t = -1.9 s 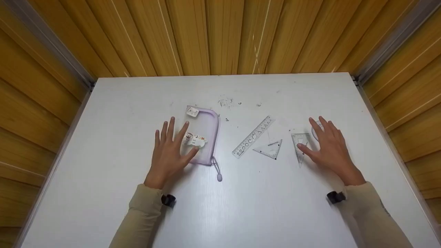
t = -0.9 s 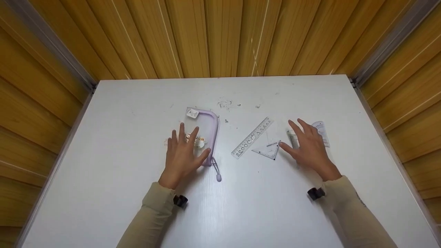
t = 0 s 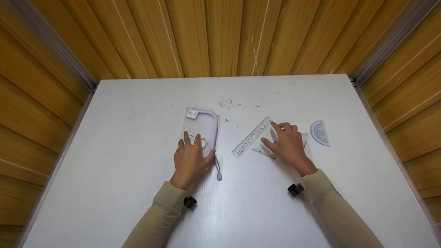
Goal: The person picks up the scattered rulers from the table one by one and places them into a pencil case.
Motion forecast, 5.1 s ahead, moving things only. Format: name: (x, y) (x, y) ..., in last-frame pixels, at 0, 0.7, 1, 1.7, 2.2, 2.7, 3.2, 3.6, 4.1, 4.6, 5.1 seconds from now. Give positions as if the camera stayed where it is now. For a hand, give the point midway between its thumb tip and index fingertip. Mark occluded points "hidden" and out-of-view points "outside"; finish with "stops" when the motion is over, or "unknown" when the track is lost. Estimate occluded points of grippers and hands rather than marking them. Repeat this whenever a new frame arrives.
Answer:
clear straight stencil ruler: (252, 137) (252, 137) (252, 137) (253, 137) (259, 135) (261, 132) (261, 133) (263, 133) (264, 133) (268, 131) (269, 129)
left hand: (209, 145) (212, 150) (211, 151) (211, 151) (211, 150) (211, 150) (211, 150) (210, 152) (208, 155) stops
right hand: (271, 134) (262, 136) (258, 137) (258, 137) (261, 133) (265, 130) (265, 136) (266, 133) (269, 129) (274, 129) (276, 125)

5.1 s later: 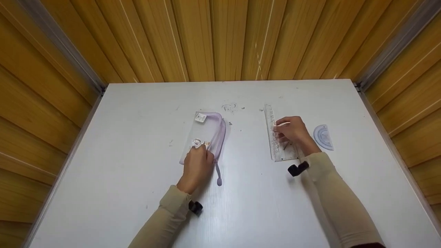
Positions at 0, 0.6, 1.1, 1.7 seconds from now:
clear straight stencil ruler: (272, 132) (266, 129) (259, 127) (250, 125)
right hand: (279, 129) (273, 125) (266, 123) (257, 122)

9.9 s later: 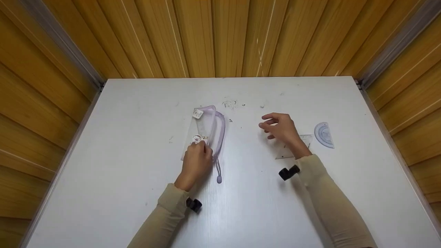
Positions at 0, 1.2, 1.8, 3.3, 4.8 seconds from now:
clear isosceles set square: (285, 152) (285, 152) (285, 152) (281, 146) (278, 142)

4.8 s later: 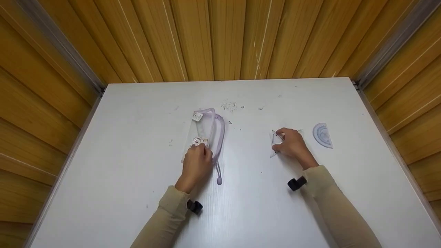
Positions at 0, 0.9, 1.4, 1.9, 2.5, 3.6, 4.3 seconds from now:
clear isosceles set square: (277, 143) (278, 142) (279, 140) (279, 138) (274, 133) (263, 129) (249, 128)
right hand: (279, 142) (283, 139) (285, 136) (285, 131) (280, 127) (268, 123) (255, 121)

